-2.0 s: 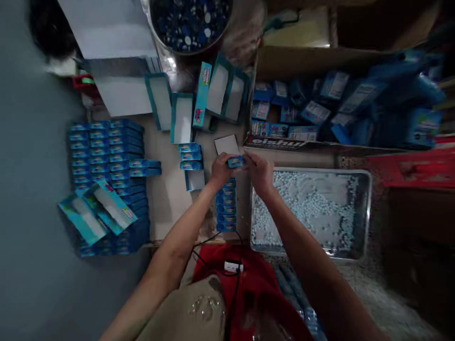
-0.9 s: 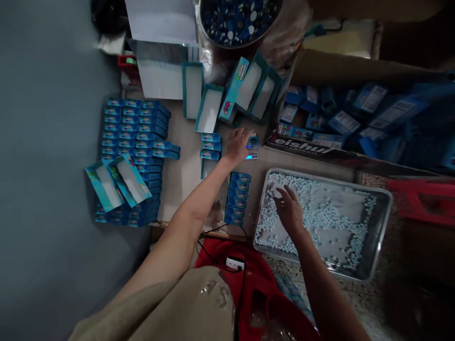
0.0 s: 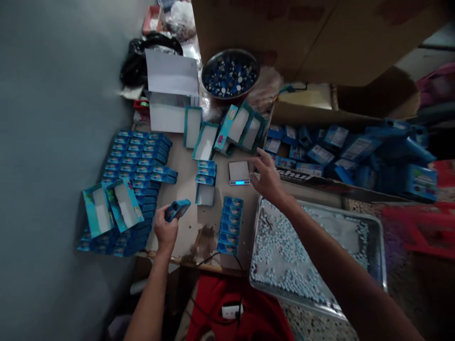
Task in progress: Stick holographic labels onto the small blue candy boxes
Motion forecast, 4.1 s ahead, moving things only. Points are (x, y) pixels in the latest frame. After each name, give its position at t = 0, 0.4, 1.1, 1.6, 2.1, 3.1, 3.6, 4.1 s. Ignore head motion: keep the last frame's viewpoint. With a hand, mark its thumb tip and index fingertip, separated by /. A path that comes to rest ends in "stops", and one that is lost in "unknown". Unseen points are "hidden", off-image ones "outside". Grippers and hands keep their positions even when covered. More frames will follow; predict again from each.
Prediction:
small blue candy box: (177, 209) (176, 198) (181, 204) (183, 214) (185, 212) (209, 193) (209, 191) (209, 187)
pair of small blue candy boxes: (164, 175) (164, 175) (164, 175) (164, 175) (164, 175) (170, 179) (189, 207) (210, 202)
left hand: (176, 214)/(173, 207) (174, 203)/(173, 197) (184, 207)/(183, 200) (189, 216)/(188, 209) (189, 216)/(189, 209) (164, 179)/(173, 169) (179, 208)/(185, 197) (206, 208)/(213, 199)
right hand: (252, 177)/(247, 163) (234, 99)/(236, 102) unknown

